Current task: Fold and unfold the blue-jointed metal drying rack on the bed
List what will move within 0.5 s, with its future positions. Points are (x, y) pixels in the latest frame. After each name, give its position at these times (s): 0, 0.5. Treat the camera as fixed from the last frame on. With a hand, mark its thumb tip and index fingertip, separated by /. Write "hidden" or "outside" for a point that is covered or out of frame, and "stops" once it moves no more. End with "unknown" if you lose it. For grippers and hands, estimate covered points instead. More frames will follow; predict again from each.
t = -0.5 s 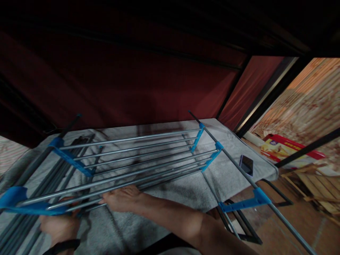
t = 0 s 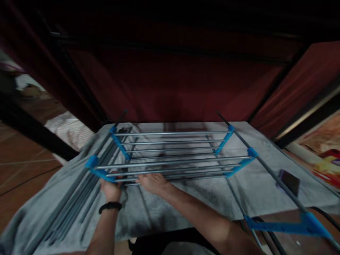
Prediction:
right hand: (136, 183)/(139, 181) (211, 183)/(209, 180)

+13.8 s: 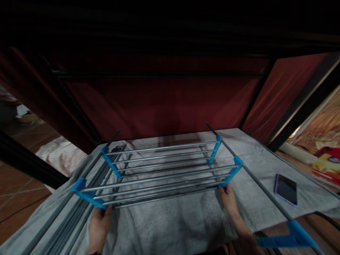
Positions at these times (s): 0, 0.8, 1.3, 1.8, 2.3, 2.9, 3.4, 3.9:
metal rack with blue joints: (169, 183) (176, 180) (177, 176) (177, 175) (173, 176) stops
left hand: (111, 205)/(109, 208) (114, 205)/(114, 203) (114, 204)/(114, 202) (117, 200)/(117, 201) (117, 198)/(117, 200) (117, 201)/(116, 202) (117, 205)/(116, 203) (112, 207)/(112, 203)
right hand: (220, 187)/(219, 184) (224, 186)/(223, 186) (222, 183)/(222, 182) (223, 183)/(223, 181) (222, 182)/(221, 179) (221, 181)/(221, 179) (214, 204)/(214, 192) (212, 207)/(208, 196)

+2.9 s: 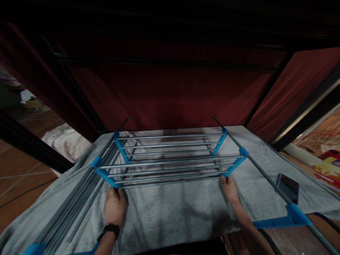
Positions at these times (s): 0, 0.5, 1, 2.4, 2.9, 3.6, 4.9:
loose metal rod: hidden hidden hidden hidden (86, 115) (179, 131) (163, 195)
left hand: (120, 188)/(119, 189) (120, 192)/(119, 190) (115, 194)/(116, 190) unknown
right hand: (223, 177)/(222, 175) (213, 197)/(214, 186) (211, 200)/(208, 189) (211, 199)/(208, 190) (211, 199)/(207, 189) (211, 198)/(207, 189) (213, 192)/(211, 190)

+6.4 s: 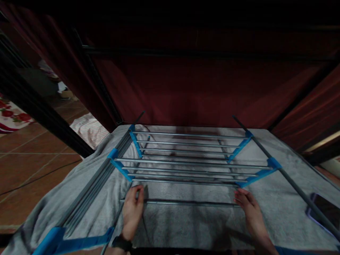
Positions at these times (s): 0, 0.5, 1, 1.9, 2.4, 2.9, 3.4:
metal rack with blue joints: (189, 170) (186, 169) (187, 165) (186, 158) stops
left hand: (142, 190)/(143, 188) (133, 180)/(131, 176) (134, 174)/(133, 176) (137, 172)/(132, 166) (164, 201)/(169, 195) (166, 203)/(173, 196) (166, 204)/(172, 196)
right hand: (240, 194)/(239, 192) (241, 186)/(246, 183) (239, 179)/(238, 178) (234, 176)/(237, 172) (213, 209)/(210, 201) (214, 206)/(212, 200) (214, 206)/(212, 200)

